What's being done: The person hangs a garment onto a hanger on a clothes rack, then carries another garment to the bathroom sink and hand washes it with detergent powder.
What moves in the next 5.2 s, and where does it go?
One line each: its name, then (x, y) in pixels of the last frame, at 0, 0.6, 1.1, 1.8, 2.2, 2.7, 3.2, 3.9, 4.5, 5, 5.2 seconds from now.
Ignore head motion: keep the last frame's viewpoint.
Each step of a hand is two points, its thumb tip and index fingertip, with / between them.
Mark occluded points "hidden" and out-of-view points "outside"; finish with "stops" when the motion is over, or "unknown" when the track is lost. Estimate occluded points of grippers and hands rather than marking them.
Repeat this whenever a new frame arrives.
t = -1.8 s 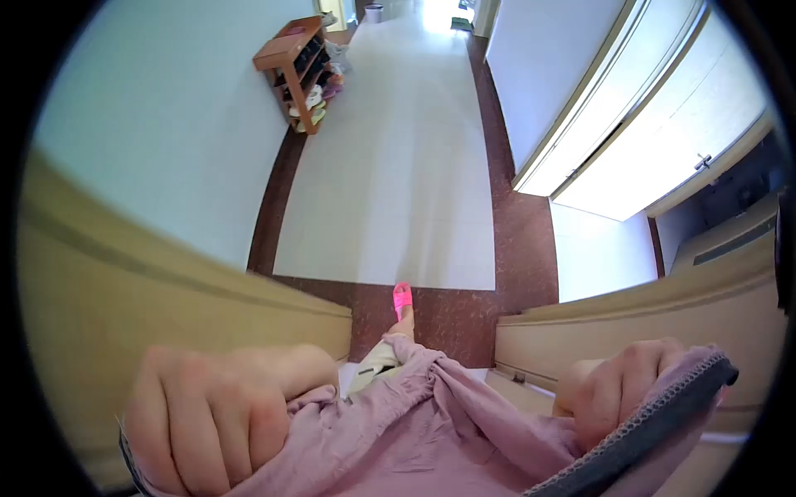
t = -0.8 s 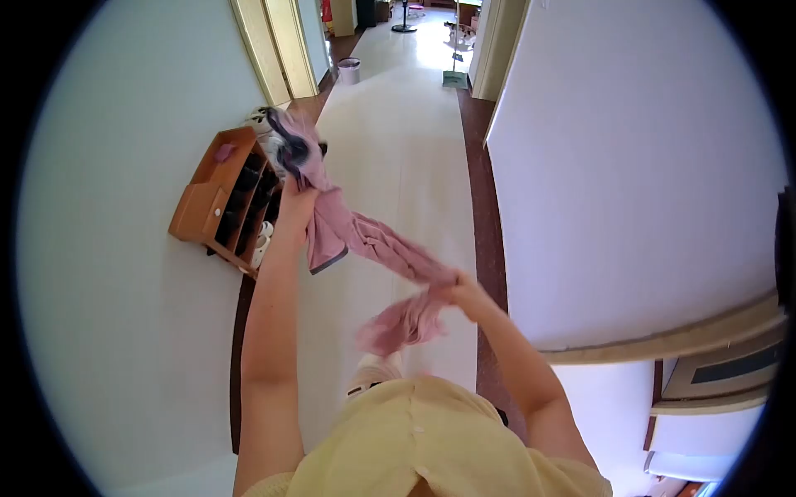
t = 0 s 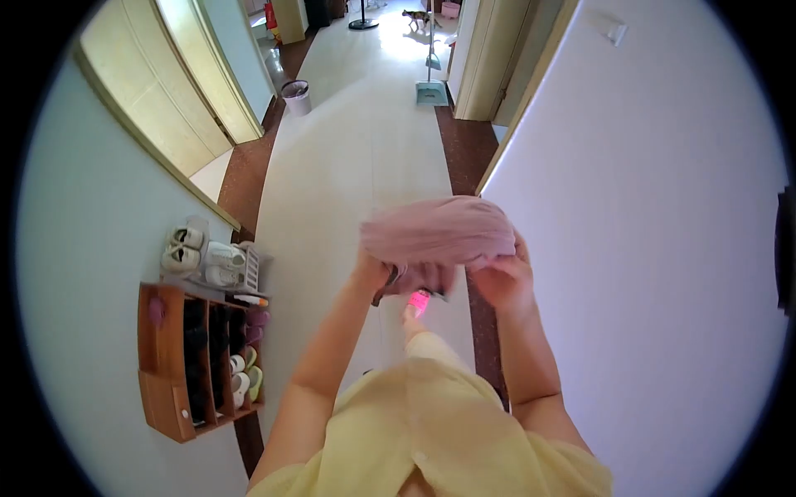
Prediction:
pink garment with dark trim: (435, 236) (426, 70) (488, 31) (576, 56) (618, 70) (665, 141) (694, 181) (699, 199) stops
left hand: (390, 227)/(398, 215) (419, 61)/(418, 60) (474, 23)/(478, 32) (569, 50)/(573, 54) (613, 68)/(619, 72) (664, 137)/(664, 145) (694, 177)/(694, 186) (686, 197)/(690, 204) (713, 228)/(715, 234) (671, 186)/(673, 194) (671, 187)/(673, 194)
right hand: (479, 250)/(471, 213) (421, 79)/(438, 65) (489, 30)/(492, 33) (595, 63)/(591, 61) (629, 76)/(630, 80) (670, 148)/(672, 152) (668, 211)/(669, 218) (664, 218)/(667, 228) (678, 171)/(681, 174) (661, 179)/(662, 181) (656, 183)/(655, 188)

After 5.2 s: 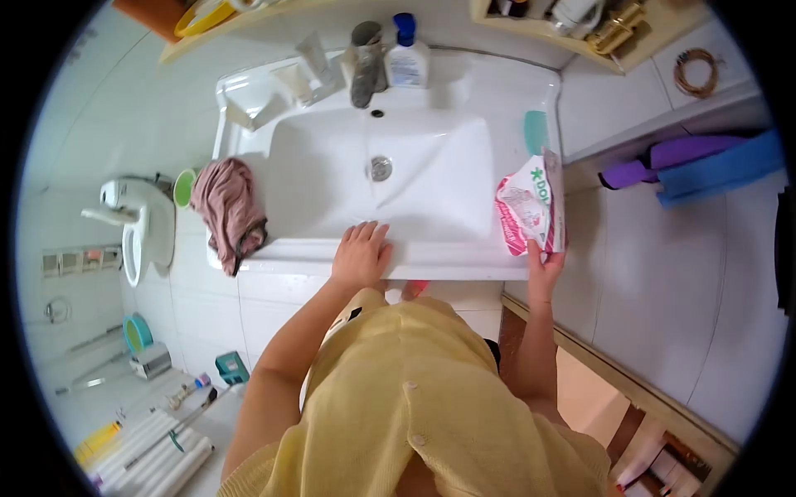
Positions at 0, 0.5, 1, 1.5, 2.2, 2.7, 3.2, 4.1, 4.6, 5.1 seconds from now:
pink and white detergent bag: (531, 207) (512, 224) (461, 240) (455, 230) (475, 227) (463, 230) (467, 232) (458, 232) (467, 232) (526, 235)
left hand: (387, 247)/(384, 227) (398, 248)/(390, 222) (459, 253)/(449, 216) (453, 248)/(431, 204) (466, 246)/(447, 207) (459, 249)/(446, 226) (462, 251)/(447, 224) (457, 245)/(443, 230) (464, 245)/(445, 226) (501, 254)/(487, 193)
right hand: (531, 241)/(552, 225) (542, 240)/(540, 245) (495, 230)/(496, 244) (490, 220)/(492, 230) (519, 224)/(512, 229) (503, 218)/(500, 233) (511, 229)/(507, 236) (496, 213)/(496, 231) (507, 214)/(506, 230) (548, 258)/(545, 248)

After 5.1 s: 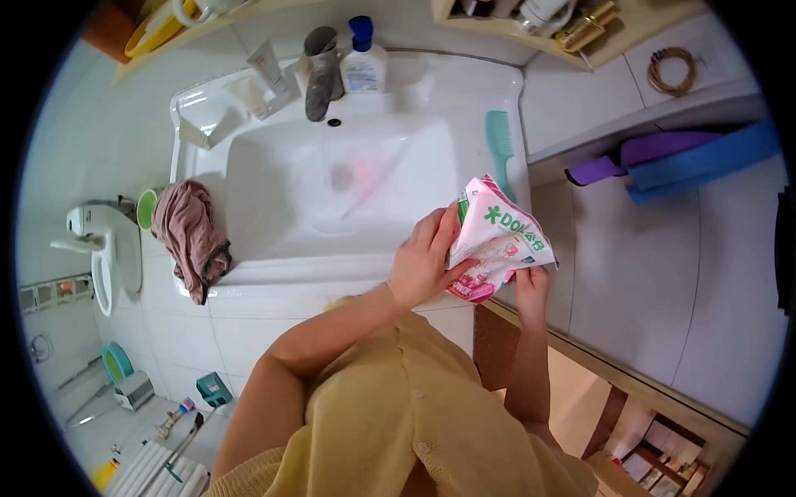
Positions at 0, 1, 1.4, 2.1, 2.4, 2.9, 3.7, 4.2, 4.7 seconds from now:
pink and white detergent bag: (495, 241) (501, 209) stops
left hand: (472, 264)/(454, 204) (486, 219)/(463, 168) (466, 230)/(465, 189) (280, 254)/(275, 243) stops
right hand: (518, 261)/(514, 251) (540, 258)/(560, 241) (453, 254)/(447, 241) (361, 197)/(351, 174) (343, 199)/(328, 183) (332, 207)/(326, 200) (390, 245)/(395, 227) (361, 221)/(355, 208) (324, 189)/(322, 172)

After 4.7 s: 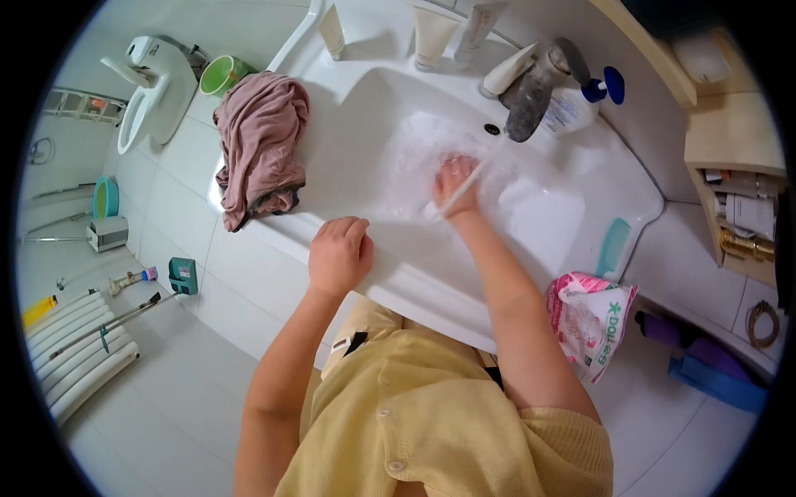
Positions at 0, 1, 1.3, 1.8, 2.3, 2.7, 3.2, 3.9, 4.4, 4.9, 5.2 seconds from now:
pink garment with dark trim: (262, 144) (262, 144) (262, 144) (262, 144) (262, 144) (262, 144) (262, 144) (262, 144) (262, 144) (375, 209) (435, 192)
left hand: (362, 237)/(365, 227) (362, 238)/(366, 227) (362, 239)/(366, 228) (361, 238)/(364, 226) (362, 238)/(364, 227) (361, 238)/(364, 228) (360, 237)/(364, 226) (364, 240)/(368, 229) (310, 205)/(309, 185) (327, 200)/(341, 180) (353, 126)/(356, 112)
right hand: (432, 181)/(438, 162) (442, 232)/(432, 214) (442, 224)/(439, 217) (446, 211)/(450, 205) (449, 219)/(447, 219) (449, 224)/(449, 223) (433, 194)/(440, 185) (455, 222)/(450, 200) (385, 230)/(382, 219) (352, 198)/(359, 169) (536, 244)/(545, 229)

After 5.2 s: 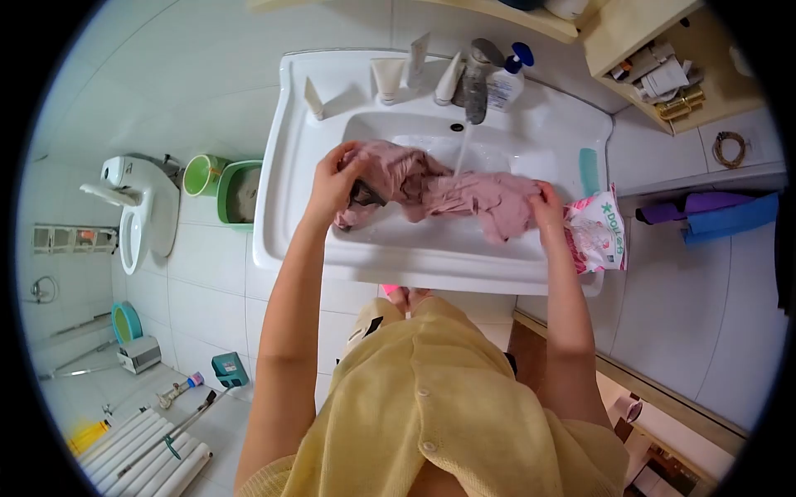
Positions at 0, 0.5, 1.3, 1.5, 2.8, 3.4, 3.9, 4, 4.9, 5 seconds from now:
pink garment with dark trim: (435, 190) (439, 190) (449, 192) (454, 199) (423, 199) (453, 201) (432, 172) (432, 174) (420, 173) (418, 173)
left hand: (362, 159)/(358, 150) (436, 197)/(439, 172) (475, 86)/(507, 55) (479, 94)/(509, 66) (412, 169)/(431, 165) (446, 182)/(444, 176) (363, 158)/(355, 138) (396, 165)/(399, 137) (379, 175)/(393, 176) (378, 184)/(391, 184)
right hand: (527, 195)/(528, 182) (455, 212)/(456, 187) (463, 209)/(460, 188) (480, 200)/(485, 178) (445, 206)/(441, 190) (462, 161)/(462, 166) (498, 196)/(500, 173) (474, 207)/(477, 176) (472, 208)/(476, 180) (468, 216)/(462, 193)

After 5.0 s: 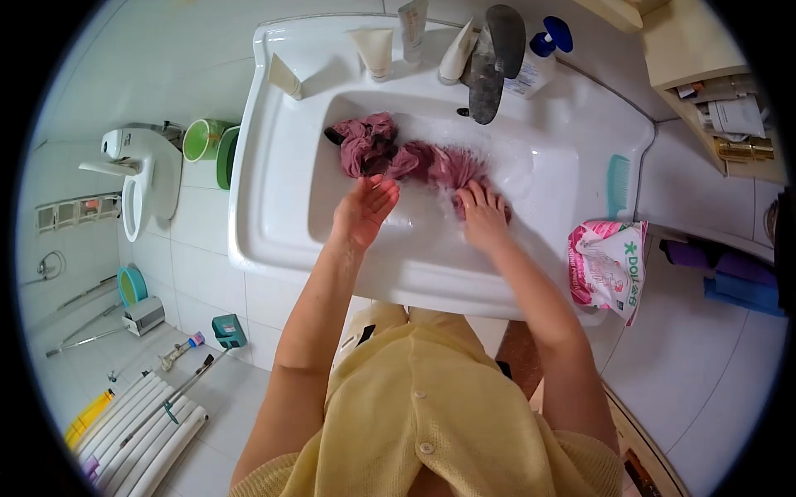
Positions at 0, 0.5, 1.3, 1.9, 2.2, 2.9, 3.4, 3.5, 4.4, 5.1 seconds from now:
pink garment with dark trim: (417, 159) (420, 163) (420, 163) (400, 155) (392, 162) (434, 164) stops
left hand: (362, 179)/(378, 179) (384, 198)/(390, 209) (336, 208)/(354, 206) (333, 175)/(340, 169) (361, 178)/(369, 173) (258, 234)/(268, 226) (266, 230)/(280, 223) (267, 230)/(282, 223) (299, 246)/(312, 235) (247, 293)/(259, 286)
right hand: (469, 216)/(465, 189) (440, 209)/(439, 193) (368, 223)/(371, 220) (381, 171)/(372, 160) (359, 143)/(360, 131) (319, 206)/(310, 188) (314, 165)/(311, 160) (314, 161)/(314, 156) (310, 255)/(308, 254) (275, 282)/(272, 273)

